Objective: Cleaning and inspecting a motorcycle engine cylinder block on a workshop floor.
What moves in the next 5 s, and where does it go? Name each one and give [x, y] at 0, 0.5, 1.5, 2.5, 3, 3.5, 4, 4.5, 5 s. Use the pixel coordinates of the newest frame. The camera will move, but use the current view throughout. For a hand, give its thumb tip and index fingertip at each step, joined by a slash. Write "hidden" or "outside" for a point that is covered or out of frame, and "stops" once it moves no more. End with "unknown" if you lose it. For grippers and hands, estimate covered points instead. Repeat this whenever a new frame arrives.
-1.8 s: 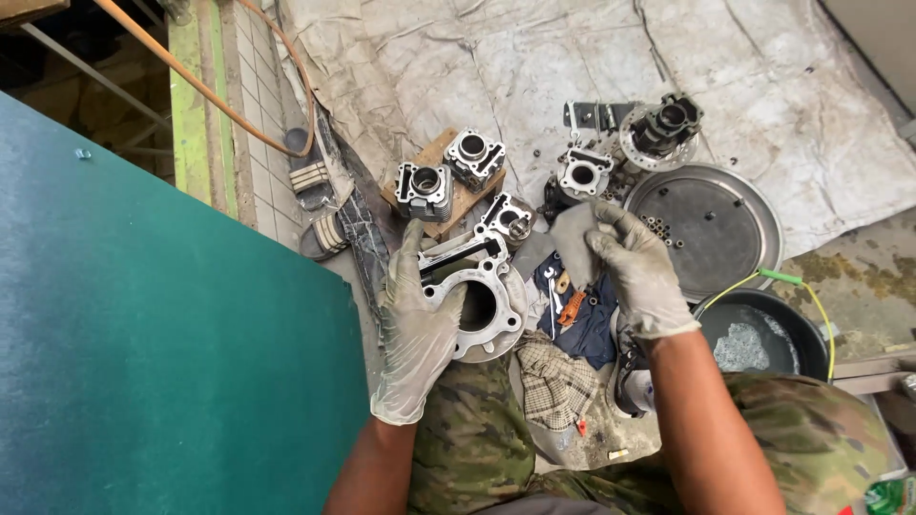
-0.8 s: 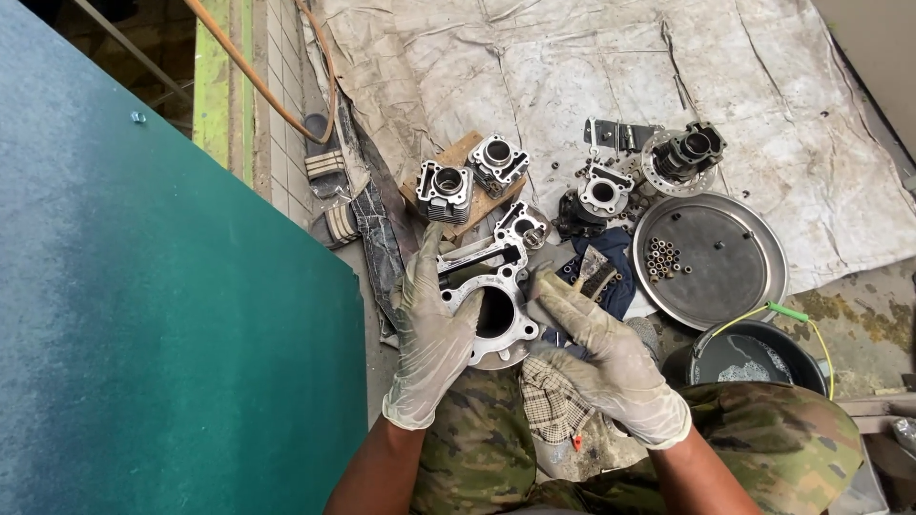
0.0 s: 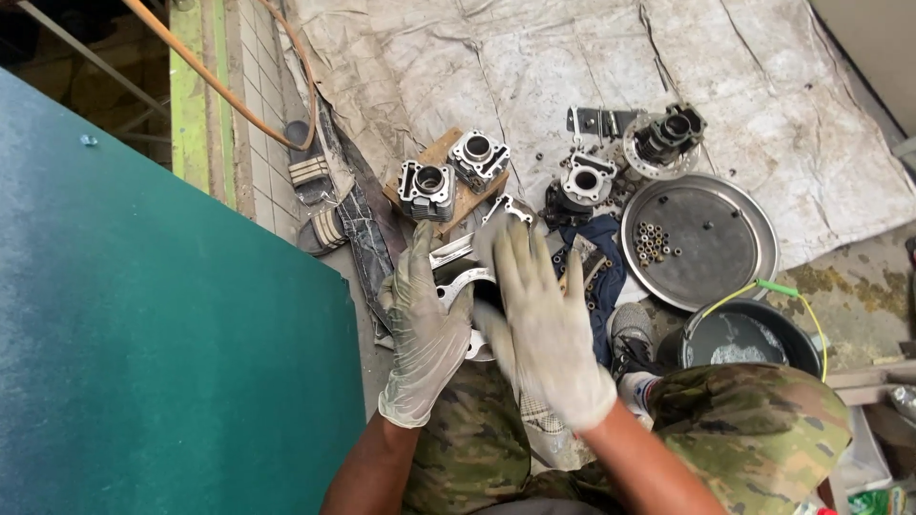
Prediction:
small grey sandpaper piece: [490, 243] [493, 224] [491, 221] [506, 255] [492, 222] [505, 253] [507, 248] [555, 268] [491, 269]
right hand: [466, 314]/[496, 240] [458, 298]/[499, 221] [458, 290]/[497, 215] [470, 311]/[512, 241] [473, 285]/[508, 215] [476, 314]/[511, 240] [479, 308]/[511, 236] [550, 301]/[548, 273] [469, 343]/[500, 260]

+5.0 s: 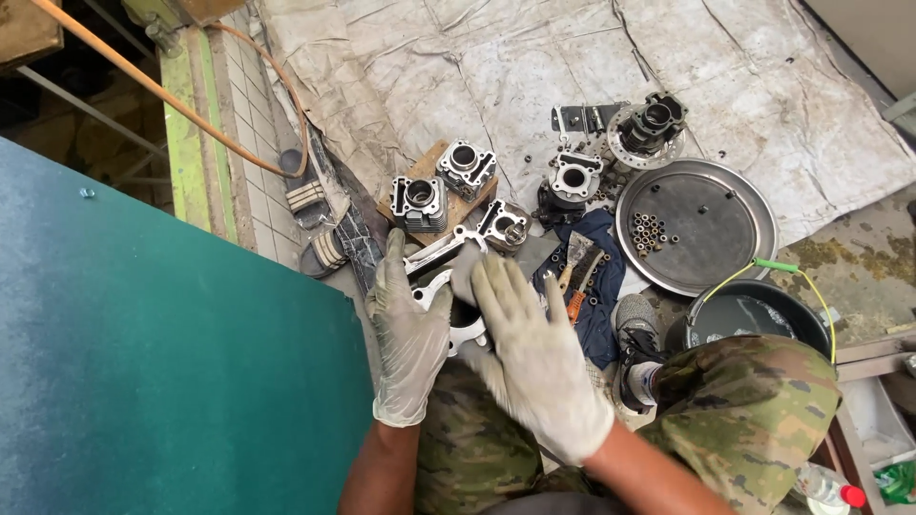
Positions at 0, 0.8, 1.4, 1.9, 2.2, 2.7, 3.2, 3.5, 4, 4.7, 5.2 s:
small grey sandpaper piece: [469, 272] [483, 304] [470, 253] [482, 248] [474, 233] [483, 256] [466, 224] [474, 239] [471, 229] [464, 227] [468, 287]
right hand: [455, 345]/[477, 262] [477, 368]/[489, 294] [462, 319]/[477, 252] [454, 309]/[488, 238] [457, 298]/[483, 229] [462, 312]/[485, 242] [457, 290]/[479, 218] [460, 303]/[482, 231] [458, 293]/[481, 220] [445, 296]/[471, 221] [457, 349]/[472, 269]

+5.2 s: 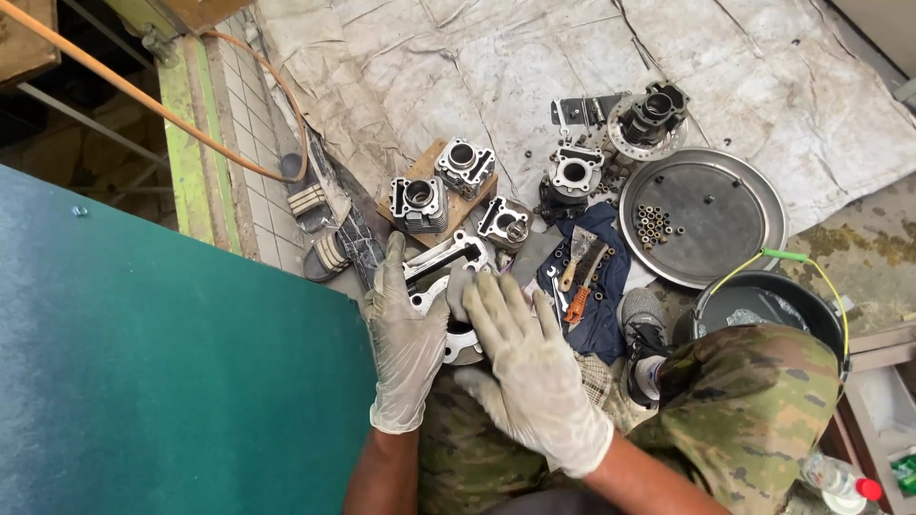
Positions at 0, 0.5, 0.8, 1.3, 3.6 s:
silver engine cylinder block: [452, 296] [454, 300] [455, 310] [470, 297] [490, 294]
small grey sandpaper piece: [462, 292] [533, 300] [561, 295] [546, 297] hidden
left hand: [444, 290]/[399, 237] [453, 294]/[400, 235] [457, 294]/[402, 236] [467, 290]/[421, 226] [505, 328]/[479, 230]
right hand: [453, 354]/[466, 273] [516, 315]/[525, 285] [562, 308]/[559, 287] [551, 328]/[551, 297] [502, 324]/[498, 274]

